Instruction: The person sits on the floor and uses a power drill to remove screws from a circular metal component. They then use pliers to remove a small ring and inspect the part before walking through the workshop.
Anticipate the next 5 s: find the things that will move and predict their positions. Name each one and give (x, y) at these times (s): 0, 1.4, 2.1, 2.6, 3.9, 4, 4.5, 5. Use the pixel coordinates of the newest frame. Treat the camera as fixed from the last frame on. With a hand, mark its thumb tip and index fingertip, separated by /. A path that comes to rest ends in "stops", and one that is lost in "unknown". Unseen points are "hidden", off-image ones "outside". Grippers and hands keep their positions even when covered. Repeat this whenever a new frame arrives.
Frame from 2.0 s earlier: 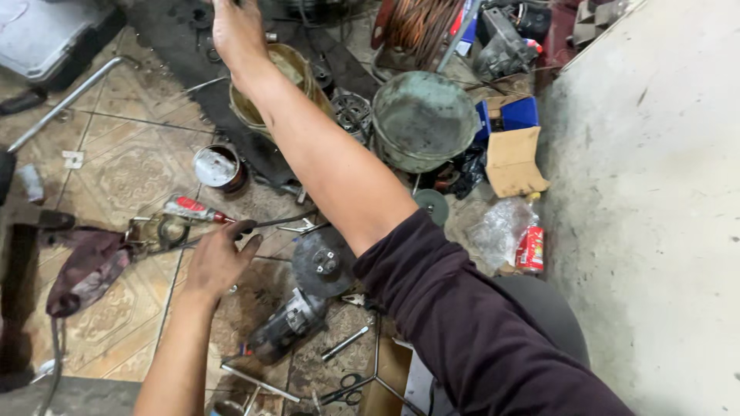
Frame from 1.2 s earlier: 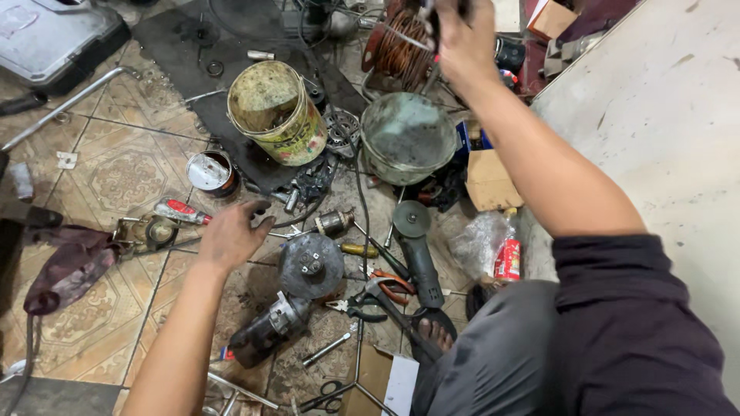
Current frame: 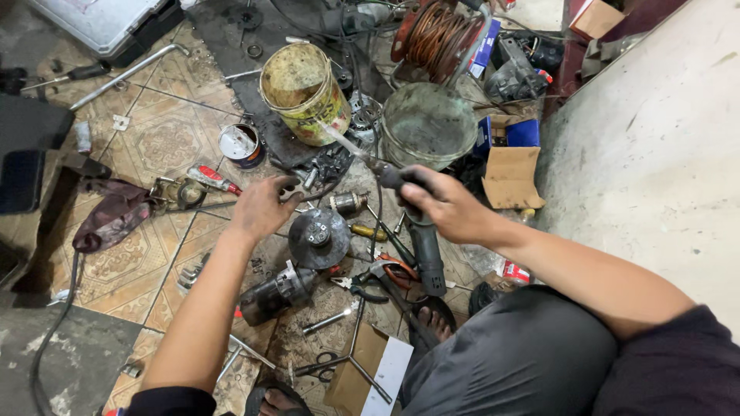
soldering iron with dark handle: (387, 176) (381, 181) (380, 183) (389, 181) (412, 166) (408, 167) (382, 209) (373, 187)
small red solder spool: hidden hidden (175, 115) (205, 155) outside outside outside outside
left hand: (301, 196)/(295, 182) (230, 125)/(248, 125) (187, 122)/(167, 120) (208, 168)/(200, 148) outside (97, 396)/(86, 388) (162, 262)/(152, 275) (157, 226)/(152, 218)
right hand: (403, 188)/(394, 187) (392, 189)/(382, 189) (392, 191)/(378, 191) (403, 193)/(390, 196) (428, 180)/(418, 183) (425, 180)/(411, 177) (396, 216)/(390, 215) (359, 204)/(370, 206)

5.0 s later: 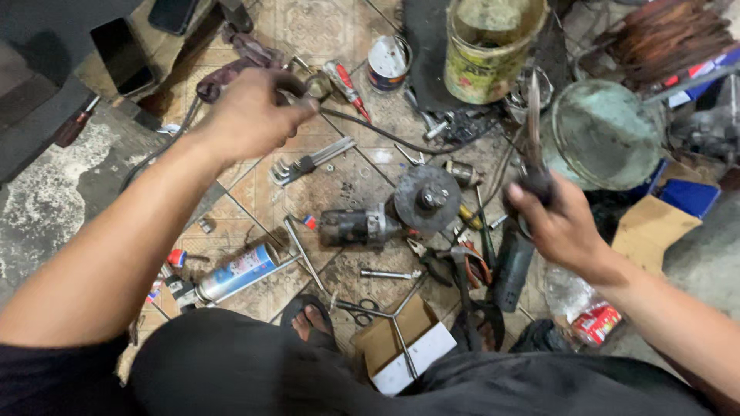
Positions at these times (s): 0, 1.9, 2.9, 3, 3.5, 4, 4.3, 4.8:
soldering iron with dark handle: (534, 179) hidden (533, 178) (524, 183) (515, 203) (511, 235) (494, 236) (489, 221)
piece of silver solder wire: hidden hidden (393, 230) (406, 246) (437, 231) (408, 230) (456, 224) (416, 210)
left hand: (311, 111)/(305, 100) (358, 198)/(363, 187) (384, 213)/(377, 193) (391, 226)/(399, 208) (420, 222)/(415, 211) (390, 231)/(404, 197) (441, 231)/(419, 229) (415, 219)/(412, 213)
right hand: (509, 189)/(514, 195) (597, 114)/(564, 104) (541, 200)/(531, 203) (537, 206)/(527, 210) (534, 219)/(521, 210) (523, 255)/(524, 234) (504, 255)/(505, 231) (501, 238)/(502, 219)

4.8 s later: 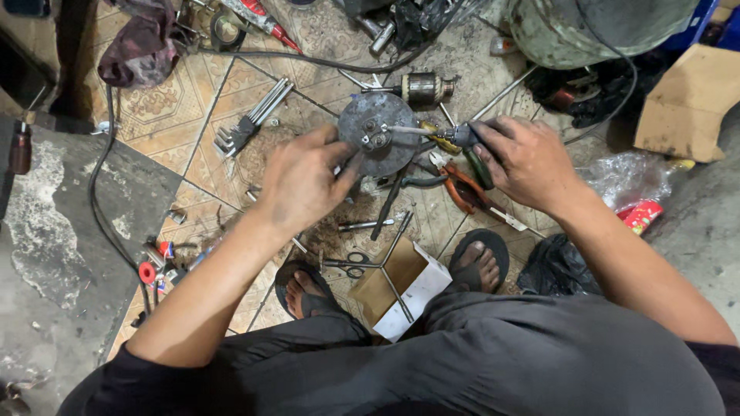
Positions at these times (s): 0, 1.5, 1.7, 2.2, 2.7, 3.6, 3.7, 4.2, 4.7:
piece of silver solder wire: (356, 150) (371, 140) stops
left hand: (357, 162)/(353, 155) (371, 163)/(359, 161) (370, 164)/(359, 160) (370, 167)/(360, 161) (371, 164)/(360, 160) (373, 160)/(361, 156) (372, 160)/(359, 157) (371, 155)/(358, 154) (366, 158)/(363, 145)
right hand: (479, 154)/(477, 129) (478, 155)/(476, 131) (478, 154)/(474, 137) (474, 154)/(469, 145) (474, 159)/(475, 139) (474, 157)/(473, 136) (473, 158)/(473, 135) (471, 163)/(468, 136) (470, 170)/(468, 142)

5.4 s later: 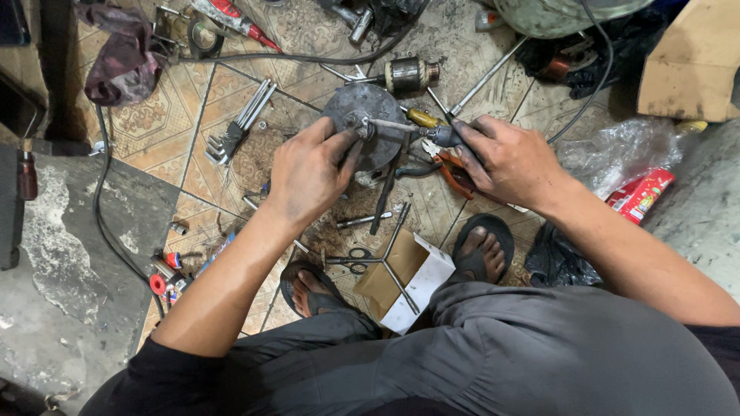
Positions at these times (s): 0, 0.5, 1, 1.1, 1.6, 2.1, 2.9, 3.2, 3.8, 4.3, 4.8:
soldering iron with dark handle: (444, 135) (444, 133) (435, 119) (435, 110) (431, 89) (431, 89) (431, 90) (430, 90) (430, 92) (429, 91) (450, 79)
piece of silver solder wire: (362, 131) (362, 129) (357, 129) (356, 129) (355, 131) (355, 130) (350, 128) (351, 128) (350, 129) (350, 126) (307, 109)
left hand: (357, 150)/(353, 138) (359, 148)/(356, 137) (354, 147)/(349, 138) (353, 146)/(347, 137) (354, 146)/(348, 136) (353, 145)/(349, 137) (349, 145)/(344, 132) (349, 147)/(342, 134) (347, 143)/(341, 132) (347, 139)/(341, 127) (301, 114)/(306, 101)
right hand: (463, 157)/(459, 127) (464, 154)/(459, 125) (467, 137)/(456, 107) (470, 124)/(453, 98) (477, 96)/(438, 72) (476, 99)/(443, 73) (475, 102)/(441, 75) (469, 105)/(439, 77) (468, 105)/(441, 76) (469, 104)/(437, 77) (477, 93)/(469, 65)

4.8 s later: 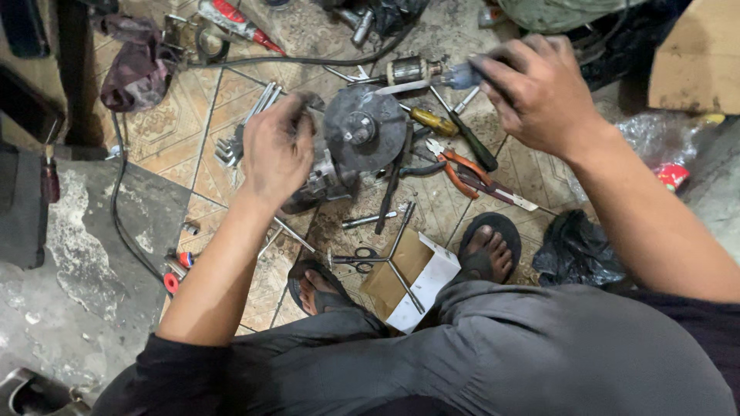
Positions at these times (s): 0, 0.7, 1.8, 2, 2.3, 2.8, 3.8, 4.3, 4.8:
soldering iron with dark handle: (459, 76) (486, 108) (474, 80) (485, 72) (481, 77) (476, 82) stops
piece of silver solder wire: (314, 110) hidden hidden hidden (373, 132) (376, 129) (379, 125) stops
left hand: (309, 115)/(314, 102) (374, 142)/(366, 100) (315, 132)/(316, 123) (345, 130)/(351, 117) (371, 140)/(375, 126) (367, 139)/(369, 127) (373, 130)/(374, 117) stops
right hand: (486, 91)/(478, 63) (507, 122)/(507, 101) (511, 83)/(487, 65) (516, 77)/(493, 57) (520, 80)/(490, 60) (510, 87)/(488, 68) (508, 83)/(478, 66) (515, 91)/(484, 68) (512, 90)/(483, 69)

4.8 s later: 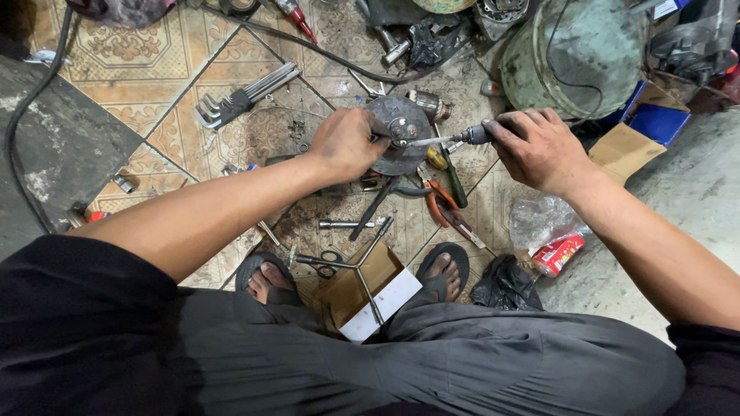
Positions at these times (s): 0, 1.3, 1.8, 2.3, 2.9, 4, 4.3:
right hand: (500, 147)/(486, 124) (498, 156)/(487, 133) (499, 155)/(488, 131) (500, 156)/(489, 131) (493, 160)/(485, 137) stops

